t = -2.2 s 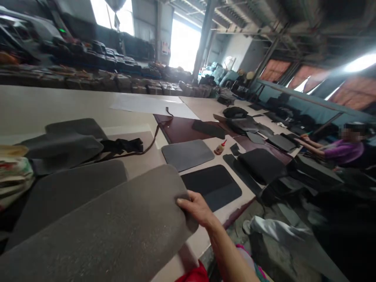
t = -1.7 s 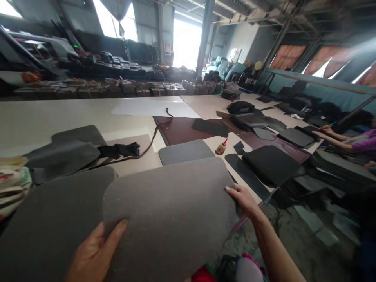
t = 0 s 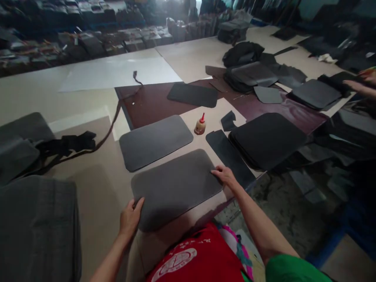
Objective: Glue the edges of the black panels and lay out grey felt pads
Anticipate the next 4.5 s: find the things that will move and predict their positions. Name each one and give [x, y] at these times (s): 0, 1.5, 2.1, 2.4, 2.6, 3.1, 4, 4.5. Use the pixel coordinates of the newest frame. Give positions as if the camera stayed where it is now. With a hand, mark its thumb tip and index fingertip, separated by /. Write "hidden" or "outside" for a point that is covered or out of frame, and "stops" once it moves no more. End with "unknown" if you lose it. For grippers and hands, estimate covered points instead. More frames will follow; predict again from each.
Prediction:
left hand: [143, 198]/[140, 204] [142, 206]/[141, 208] [144, 211]/[141, 206] [142, 211]/[139, 206] [142, 211]/[138, 206] [143, 208]/[138, 205] [134, 193]/[137, 193] [135, 192]/[138, 193]

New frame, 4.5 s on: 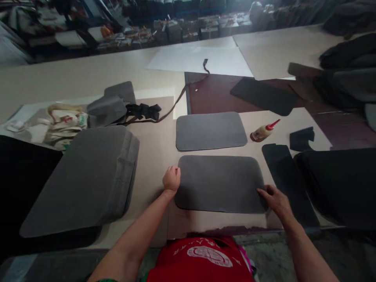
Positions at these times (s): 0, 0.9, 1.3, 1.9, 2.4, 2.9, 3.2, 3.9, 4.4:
left hand: [178, 168]/[179, 170] [205, 178]/[202, 163] [205, 178]/[201, 163] [206, 178]/[202, 163] [196, 210]/[198, 188] [191, 219]/[194, 192] [191, 219]/[194, 192] [180, 215]/[181, 199] [179, 192]/[174, 189]
right hand: [258, 188]/[263, 192] [224, 170]/[231, 160] [235, 166]/[250, 162] [241, 179]/[252, 171] [230, 186]/[240, 176] [215, 214]/[218, 192] [208, 219]/[208, 197] [263, 213]/[272, 201] [262, 194]/[265, 195]

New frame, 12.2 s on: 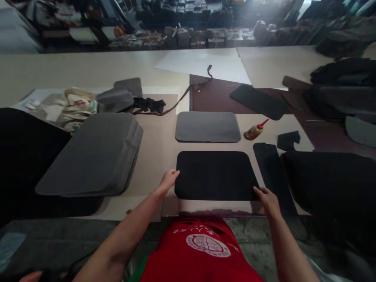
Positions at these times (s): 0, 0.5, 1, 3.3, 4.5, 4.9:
glue bottle with red nozzle: [254, 132] [254, 132] [254, 132] [235, 149] [194, 188] [193, 188]
left hand: [182, 172]/[180, 176] [180, 176]/[178, 174] [178, 176]/[177, 173] [214, 192]/[211, 179] [211, 194]/[207, 182] [210, 194]/[206, 187]
right hand: [254, 187]/[257, 191] [256, 189]/[258, 189] [255, 189]/[259, 191] [233, 156]/[239, 147] [198, 190]/[195, 184] [195, 189]/[193, 184]

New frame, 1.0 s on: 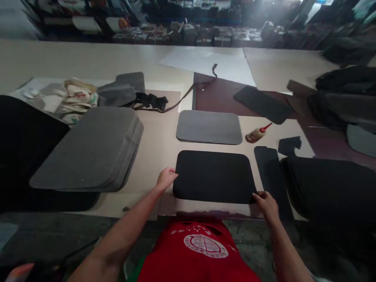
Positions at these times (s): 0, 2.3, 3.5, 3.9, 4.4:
glue bottle with red nozzle: [257, 135] [236, 152] [193, 189] [192, 188] [191, 180]
left hand: [177, 175]/[176, 172] [212, 193]/[210, 180] [209, 195]/[205, 183] [209, 195]/[205, 187] [210, 196]/[204, 184]
right hand: [253, 193]/[257, 195] [234, 158]/[240, 150] [197, 191]/[194, 184] [194, 190]/[192, 185] [194, 182]/[191, 178]

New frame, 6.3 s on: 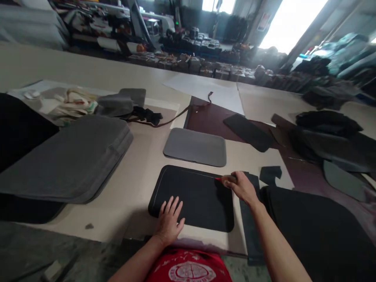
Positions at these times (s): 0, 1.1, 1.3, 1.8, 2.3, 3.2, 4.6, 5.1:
glue bottle with red nozzle: [230, 182] [247, 198] [250, 214] [250, 251] [231, 253] [179, 230] [254, 190] [250, 144]
left hand: [181, 218]/[183, 202] [180, 203]/[176, 180] [180, 203]/[176, 180] [181, 203]/[177, 181] [177, 195]/[177, 183] [186, 192]/[178, 179] [175, 200]/[175, 179] unknown
right hand: [229, 181]/[231, 177] [245, 199]/[250, 196] [248, 213]/[253, 209] [249, 252]/[257, 247] [230, 258]/[238, 253] [179, 235]/[182, 228] [261, 193]/[255, 189] [246, 144]/[252, 144]

